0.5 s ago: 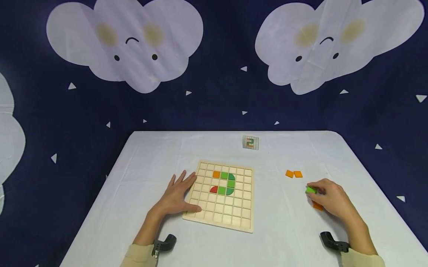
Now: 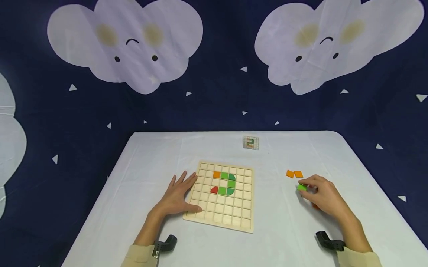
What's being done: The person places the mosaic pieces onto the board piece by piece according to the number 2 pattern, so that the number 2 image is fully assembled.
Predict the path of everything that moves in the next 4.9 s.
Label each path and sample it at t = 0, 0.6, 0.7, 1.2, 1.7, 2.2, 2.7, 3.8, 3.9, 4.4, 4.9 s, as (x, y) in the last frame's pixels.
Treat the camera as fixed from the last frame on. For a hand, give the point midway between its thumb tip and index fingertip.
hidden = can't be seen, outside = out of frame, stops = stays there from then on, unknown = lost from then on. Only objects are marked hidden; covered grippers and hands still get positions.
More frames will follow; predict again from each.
green square mosaic piece: (302, 188) (285, 189) (283, 189) (273, 189) (264, 191) (251, 191) (239, 192) (218, 196) (217, 196) (213, 197) (213, 197)
right hand: (301, 188) (285, 189) (282, 189) (273, 189) (262, 191) (249, 193) (237, 194) (215, 197) (214, 197) (211, 199) (210, 200)

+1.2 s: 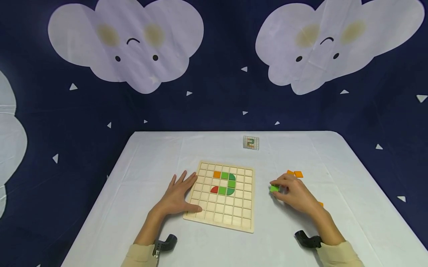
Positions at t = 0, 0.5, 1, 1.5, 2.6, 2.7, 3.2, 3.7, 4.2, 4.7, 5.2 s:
green square mosaic piece: (274, 189) (264, 190) (251, 191) (239, 192) (219, 195) (217, 195) (213, 197) stops
right hand: (273, 189) (263, 191) (249, 192) (237, 194) (215, 197) (215, 197) (211, 199) (211, 199) (214, 198) (227, 192) (241, 187)

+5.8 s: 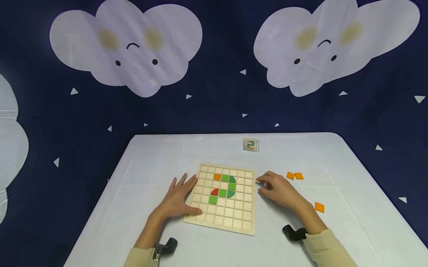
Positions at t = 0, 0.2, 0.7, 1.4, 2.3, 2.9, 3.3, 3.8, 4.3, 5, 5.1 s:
orange square mosaic piece: (290, 176) (290, 176) (290, 176) (290, 176) (290, 176) (281, 178) (272, 182) (264, 184) (254, 187) (239, 193) (237, 195)
right hand: (258, 186) (263, 185) (274, 179) (286, 173) (291, 176) (283, 178) (273, 182) (264, 185) (254, 187) (240, 194) (238, 196)

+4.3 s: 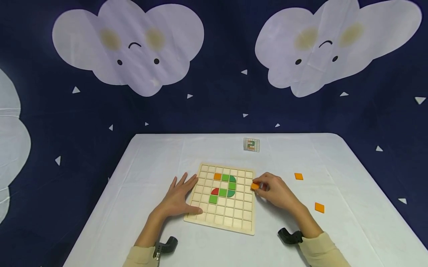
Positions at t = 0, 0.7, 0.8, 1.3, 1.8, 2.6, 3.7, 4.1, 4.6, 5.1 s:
orange square mosaic piece: (255, 187) (240, 193) (238, 195) (228, 199) (219, 203) (211, 208) stops
right hand: (255, 187) (240, 194) (238, 195) (228, 200) (219, 204) (211, 209) (236, 194) (250, 190) (263, 187) (278, 181)

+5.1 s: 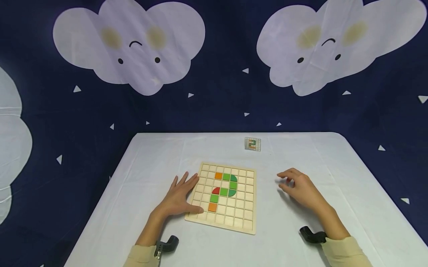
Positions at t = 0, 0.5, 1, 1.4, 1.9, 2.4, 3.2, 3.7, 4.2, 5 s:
orange square mosaic piece: (300, 176) (300, 176) (300, 176) (300, 176) (295, 178) (283, 182) (265, 186) (257, 191) (250, 194) (236, 199)
right hand: (279, 181) (293, 176) (301, 175) (302, 176) (296, 178) (284, 181) (265, 186) (258, 190) (250, 194) (236, 199)

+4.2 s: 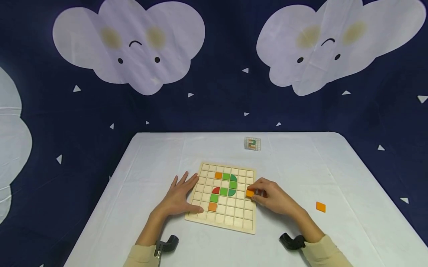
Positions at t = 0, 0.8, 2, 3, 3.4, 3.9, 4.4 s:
orange square mosaic piece: (250, 194) (236, 198) (222, 208) stops
right hand: (250, 193) (236, 199) (222, 209) (230, 204) (243, 199) (256, 197) (269, 196)

